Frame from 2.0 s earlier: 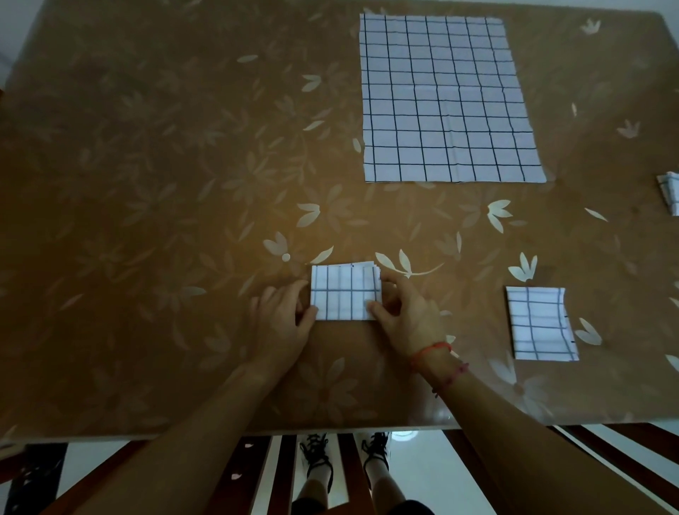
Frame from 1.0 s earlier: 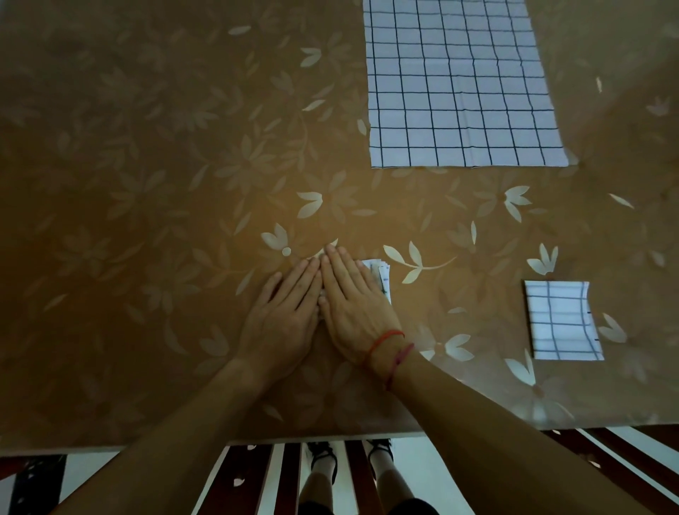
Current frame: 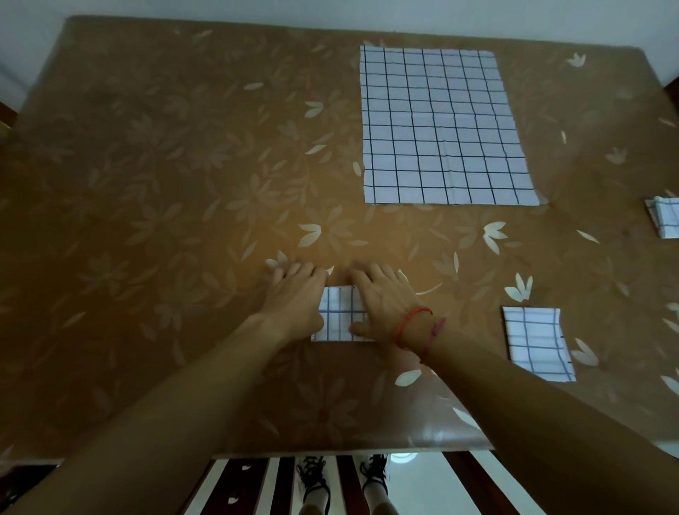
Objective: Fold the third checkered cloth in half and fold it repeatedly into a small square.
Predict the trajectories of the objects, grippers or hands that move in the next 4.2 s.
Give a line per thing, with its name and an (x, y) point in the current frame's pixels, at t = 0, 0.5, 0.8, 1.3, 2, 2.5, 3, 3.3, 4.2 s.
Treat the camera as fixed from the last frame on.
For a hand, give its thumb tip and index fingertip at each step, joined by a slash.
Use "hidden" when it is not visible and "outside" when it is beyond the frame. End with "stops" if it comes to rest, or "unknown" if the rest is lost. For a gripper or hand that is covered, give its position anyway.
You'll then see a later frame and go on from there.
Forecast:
small folded white checkered cloth: (345, 313) (342, 323) (335, 321) (249, 335) (52, 373) (82, 360) (133, 344) (133, 335) (133, 352)
left hand: (313, 310)/(325, 286) (322, 309)/(326, 301) (317, 297)/(310, 281) (228, 325)/(224, 314) (19, 362)/(21, 352) (56, 351)/(53, 345) (109, 336)/(106, 332) (111, 326)/(109, 323) (90, 340)/(97, 333)
right hand: (350, 323)/(353, 276) (347, 300)/(349, 296) (352, 308)/(356, 318) (292, 326)/(289, 328) (106, 361)/(118, 359) (127, 351)/(134, 348) (167, 341)/(177, 337) (166, 333)/(168, 330) (156, 338)/(171, 339)

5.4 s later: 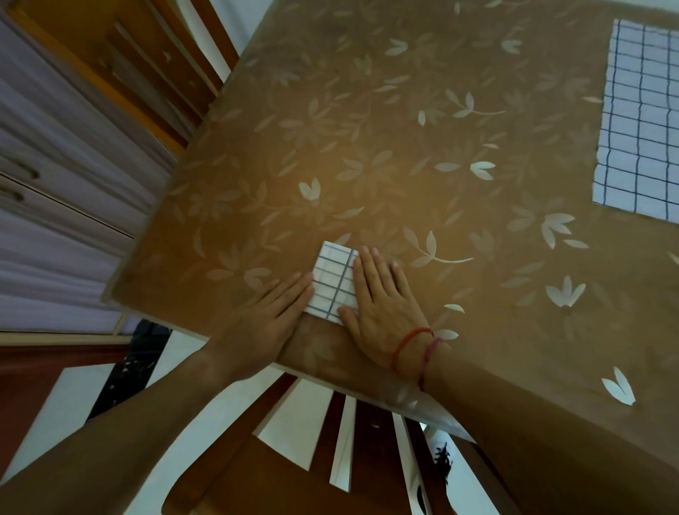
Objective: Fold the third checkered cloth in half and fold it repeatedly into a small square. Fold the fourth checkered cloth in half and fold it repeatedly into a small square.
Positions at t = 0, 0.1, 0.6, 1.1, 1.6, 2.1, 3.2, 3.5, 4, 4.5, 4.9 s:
small folded white checkered cloth: (338, 284) (338, 284) (338, 284) (338, 284) (337, 286) (328, 275) stops
large white checkered cloth: (645, 122) (645, 122) (645, 122) (645, 122) (645, 122) (645, 122) (645, 122) (645, 122) (645, 122) (645, 122) outside
left hand: (302, 323)/(309, 285) (296, 328)/(304, 292) (295, 263)/(309, 258) (304, 265)/(314, 260) (301, 267)/(314, 262) (328, 266)/(330, 248) outside outside outside/(661, 215) (672, 237)/(659, 197) (623, 235)/(621, 215)
right hand: (344, 304)/(362, 261) (342, 303)/(360, 260) (388, 253)/(375, 273) (379, 269)/(370, 270) (385, 267)/(367, 275) (406, 280)/(406, 265) outside outside outside outside outside

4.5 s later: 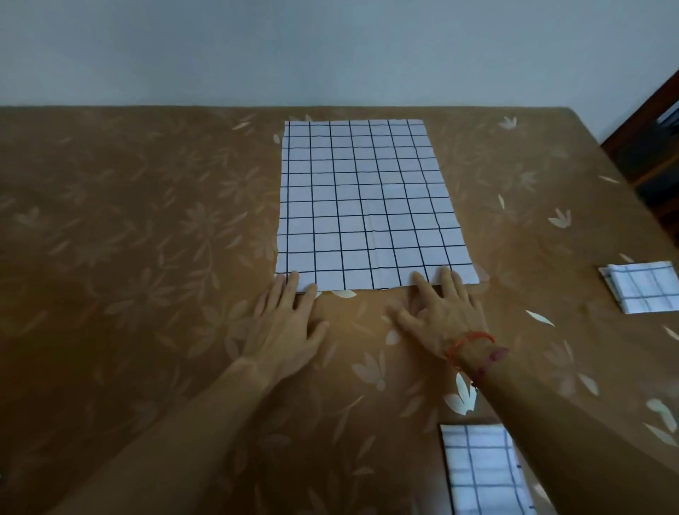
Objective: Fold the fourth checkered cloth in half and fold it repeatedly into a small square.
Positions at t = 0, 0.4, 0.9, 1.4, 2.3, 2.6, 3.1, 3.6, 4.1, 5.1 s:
large white checkered cloth: (366, 199) (355, 216) (314, 253) (282, 291) (254, 361) (269, 333) (267, 332) (247, 335) stops
left hand: (327, 315)/(314, 276) (285, 328)/(287, 306) (205, 331)/(218, 312) (112, 396)/(115, 400) (90, 357)/(92, 363) (140, 298)/(138, 303) (155, 296)/(156, 287) (237, 448)/(245, 414) (224, 447)/(225, 403) (148, 476)/(142, 425)
right hand: (391, 305)/(412, 274) (411, 321)/(425, 309) (348, 401)/(366, 343) (398, 374)/(403, 363) (363, 336)/(371, 335) (359, 289)/(368, 281) (355, 286)/(370, 262) (284, 416)/(299, 375) (260, 442)/(266, 392) (316, 443)/(342, 377)

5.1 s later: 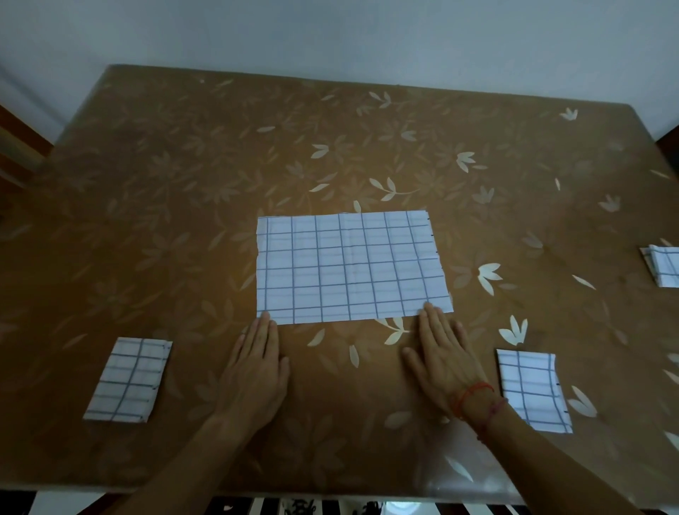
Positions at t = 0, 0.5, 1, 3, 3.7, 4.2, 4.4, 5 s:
large white checkered cloth: (349, 265) (349, 265) (349, 265) hidden (359, 316) (359, 308) stops
left hand: (284, 352)/(269, 322) (292, 334)/(280, 315) (361, 302)/(347, 271) unknown

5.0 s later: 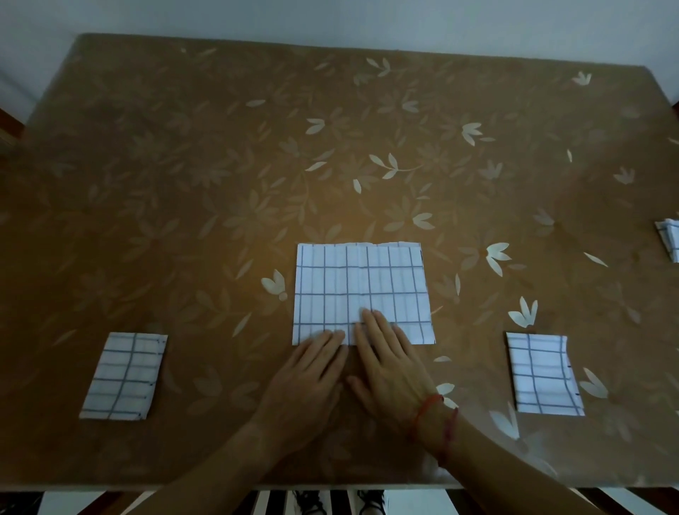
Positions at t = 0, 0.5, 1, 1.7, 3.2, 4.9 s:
large white checkered cloth: (362, 293) (362, 293) (362, 293) (362, 293) (364, 288) (367, 322)
left hand: (342, 379)/(344, 344) (340, 378)/(336, 340) (324, 378)/(320, 338) (310, 382)/(313, 340) (350, 328)/(351, 305) (314, 348)/(314, 343)
right hand: (349, 370)/(361, 327) (345, 366)/(362, 322) (327, 382)/(326, 339) (402, 382)/(420, 337) (401, 282)/(403, 281) (413, 352)/(426, 353)

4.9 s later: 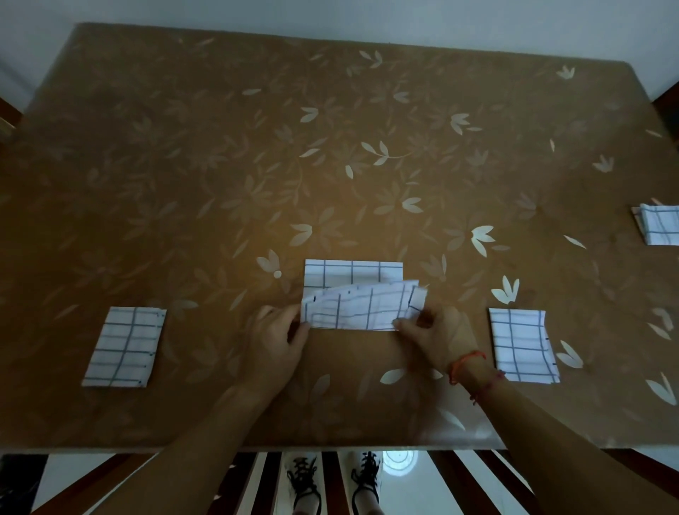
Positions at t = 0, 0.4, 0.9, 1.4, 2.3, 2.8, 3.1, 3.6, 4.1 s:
large white checkered cloth: (358, 297) (355, 292) (356, 290) (356, 290) (356, 290) (357, 293) (358, 292) (358, 299) (356, 319)
left hand: (307, 319)/(306, 316) (305, 307)/(300, 290) (306, 302)/(303, 273) (306, 300)/(304, 270) (309, 303)/(305, 272) (309, 303)/(305, 271) (310, 297)/(306, 259) (341, 335)/(340, 302) (323, 357)/(331, 326)
right hand: (401, 325)/(413, 328) (389, 301)/(399, 296) (348, 306)/(355, 272) (313, 297)/(325, 265) (376, 298)/(375, 251) (379, 323)/(389, 290) (376, 267)/(385, 273) (376, 317)/(370, 313) (409, 337)/(401, 328)

